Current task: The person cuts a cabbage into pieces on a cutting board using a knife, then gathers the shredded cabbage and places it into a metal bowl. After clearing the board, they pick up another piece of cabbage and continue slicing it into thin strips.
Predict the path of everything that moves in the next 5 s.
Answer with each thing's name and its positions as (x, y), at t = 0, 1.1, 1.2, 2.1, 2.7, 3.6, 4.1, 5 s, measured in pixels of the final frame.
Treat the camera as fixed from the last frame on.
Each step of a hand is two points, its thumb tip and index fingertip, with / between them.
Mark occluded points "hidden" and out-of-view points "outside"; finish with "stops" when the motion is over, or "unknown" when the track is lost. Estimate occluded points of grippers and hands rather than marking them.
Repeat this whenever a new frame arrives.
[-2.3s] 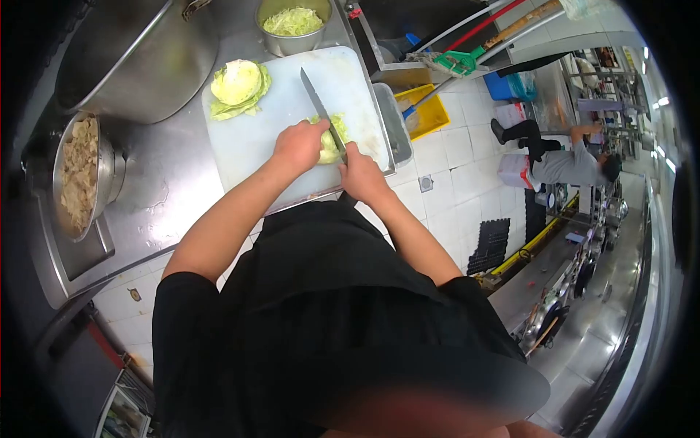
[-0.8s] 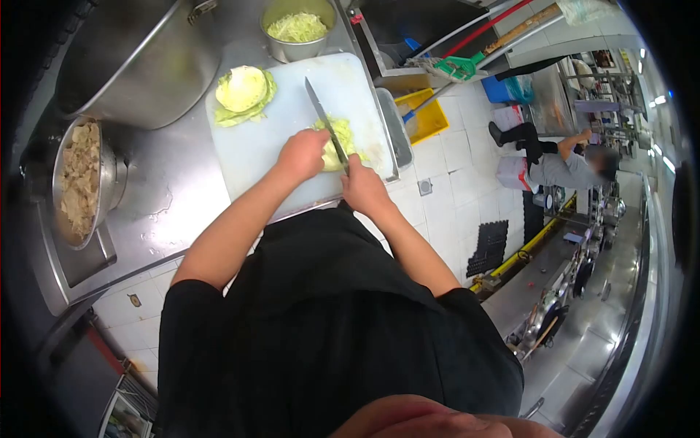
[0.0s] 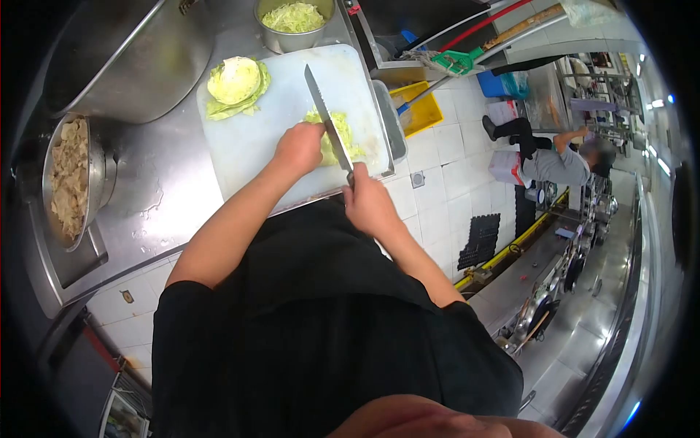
cleaver knife with dark handle: (329, 124) (329, 129) (327, 136) (316, 128) (313, 127) (318, 124) (323, 144) (312, 130)
right hand: (343, 182)/(352, 171) (343, 192)/(353, 178) (340, 196)/(349, 180) (331, 185)/(340, 176) (327, 182)/(335, 171) (333, 181)/(341, 170) (341, 205)/(350, 193) (326, 182)/(335, 174)

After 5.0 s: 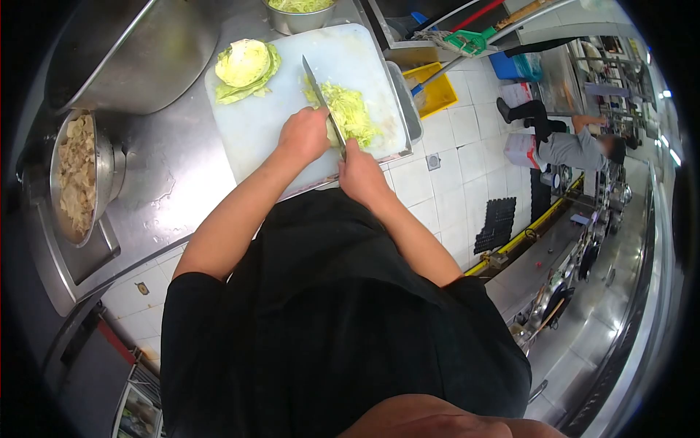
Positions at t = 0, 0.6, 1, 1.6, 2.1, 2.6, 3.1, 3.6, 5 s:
cleaver knife with dark handle: (326, 109) (326, 105) (321, 108) (318, 107) (321, 113) (324, 121) (321, 121) stops
left hand: (318, 134)/(321, 120) (316, 131)/(320, 121) (314, 132)/(318, 125) (312, 132)/(317, 123) (311, 136)/(315, 127) (308, 134)/(311, 126) (307, 136)/(309, 127) stops
right hand: (342, 163)/(351, 154) (344, 157)/(352, 146) (339, 163)/(347, 154) (340, 163)/(347, 153) (341, 172)/(349, 162) (349, 183)/(357, 172) stops

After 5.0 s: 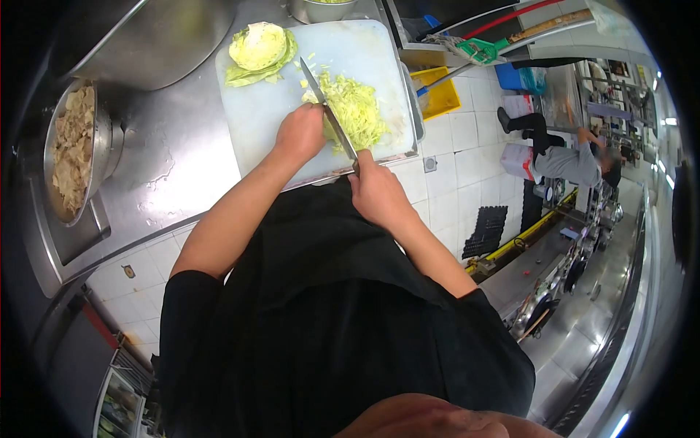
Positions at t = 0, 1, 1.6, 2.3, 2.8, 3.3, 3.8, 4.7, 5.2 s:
cleaver knife with dark handle: (330, 114) (324, 114) (317, 103) (318, 103) (316, 104) (313, 107) (327, 106) (320, 116) (318, 115)
right hand: (355, 177)/(363, 168) (347, 177)/(354, 168) (337, 159)/(344, 150) (340, 157)/(347, 147) (338, 157)/(347, 148) (337, 161)/(341, 152) (348, 164)/(356, 153) (342, 172)/(350, 161) (337, 170)/(344, 158)

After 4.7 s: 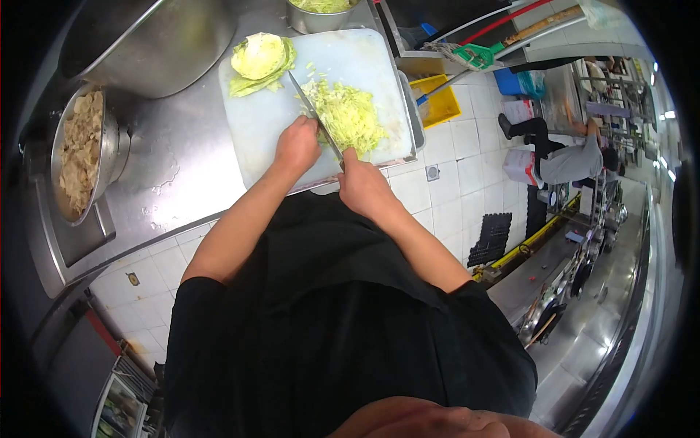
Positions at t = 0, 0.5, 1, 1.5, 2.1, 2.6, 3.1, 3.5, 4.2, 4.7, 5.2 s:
cleaver knife with dark handle: (318, 123) (316, 121) (306, 108) (319, 101) (403, 126) (378, 145) (402, 91) (383, 7) (424, 62) (430, 94) (410, 98)
sliced cabbage portion: (346, 115) (346, 116) (347, 117) (350, 115) (358, 115) (362, 101) (386, 32) outside outside stops
left hand: (309, 133)/(312, 131) (310, 134)/(311, 133) (305, 136)/(307, 135) (304, 144)/(305, 137) (371, 155)/(368, 108) (378, 128)/(377, 98) (393, 63)/(390, 29) outside outside outside outside
right hand: (341, 176)/(348, 166) (336, 174)/(343, 163) (322, 160)/(330, 151) (335, 158)/(345, 146) (400, 170)/(402, 162) (383, 179)/(378, 163) (408, 126)/(401, 110) (374, 2)/(385, 6) (454, 111)/(440, 98) (446, 143)/(441, 131) (427, 148)/(425, 130)

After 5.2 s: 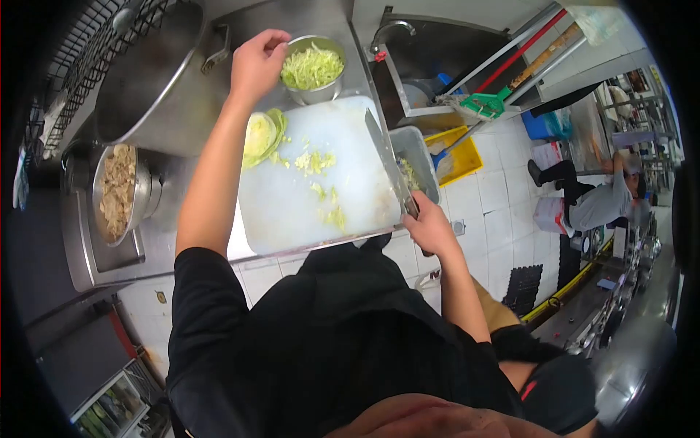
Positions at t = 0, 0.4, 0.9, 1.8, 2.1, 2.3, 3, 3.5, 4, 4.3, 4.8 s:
cleaver knife with dark handle: (390, 166) (358, 169) (375, 171) (378, 196) (373, 203) (373, 202) (353, 156) (366, 95) (378, 179) (370, 190) (380, 198)
left hand: (283, 46)/(286, 38) (276, 186)/(273, 177) (324, 156)/(311, 132) (319, 206)/(315, 192) (337, 218)/(325, 184) (340, 202)/(324, 166) (339, 122)/(336, 106) (308, 52)/(306, 51) (292, 180)/(278, 156) (297, 160)/(287, 135) (289, 163)/(292, 150)
right hand: (406, 217)/(408, 198) (380, 218)/(381, 196) (387, 227)/(388, 207) (392, 243)/(391, 229) (389, 245)/(388, 235) (389, 245)/(388, 236) (354, 201)/(358, 196) (371, 137)/(375, 130) (399, 227)/(399, 216) (390, 240)/(390, 227) (397, 250)/(398, 233)

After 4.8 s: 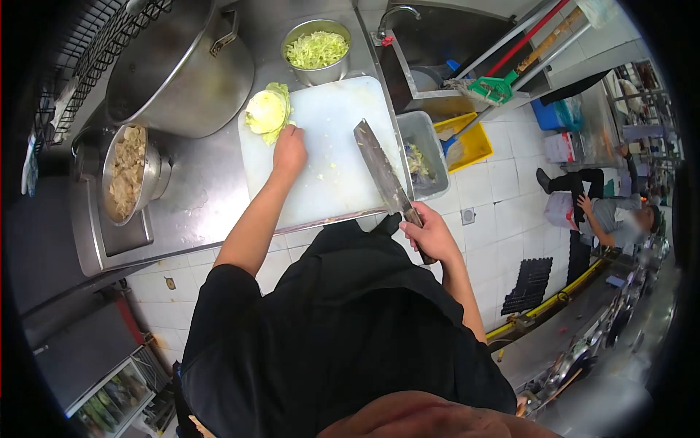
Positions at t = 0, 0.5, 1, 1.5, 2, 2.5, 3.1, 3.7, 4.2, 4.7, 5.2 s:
cleaver knife with dark handle: (384, 174) (381, 175) (371, 175) (370, 178) (370, 170) (346, 174) (424, 174) (462, 180) (398, 170) (395, 179) (385, 155)
round leafy cabbage piece: (268, 112) (268, 112) (268, 112) (268, 112) (268, 112) (268, 112) (268, 112) (268, 112) (272, 106) (293, 98) (340, 138)
left hand: (296, 142)/(299, 129) (302, 137)/(301, 124) (305, 135)/(295, 120) (301, 146)/(305, 144) (304, 154)/(305, 141) (314, 161)/(315, 142) (405, 138)/(408, 130) (351, 114)/(349, 103) (279, 114)/(250, 108) (293, 116)/(276, 101) (326, 160)/(321, 143)
right hand: (401, 225)/(402, 210) (398, 228)/(399, 212) (390, 224)/(391, 210) (389, 227)/(392, 212) (385, 214)/(386, 200) (363, 215)/(364, 205) (426, 227)/(427, 213) (458, 228)/(462, 213) (414, 221)/(418, 205) (406, 229)/(412, 211) (391, 209)/(394, 196)

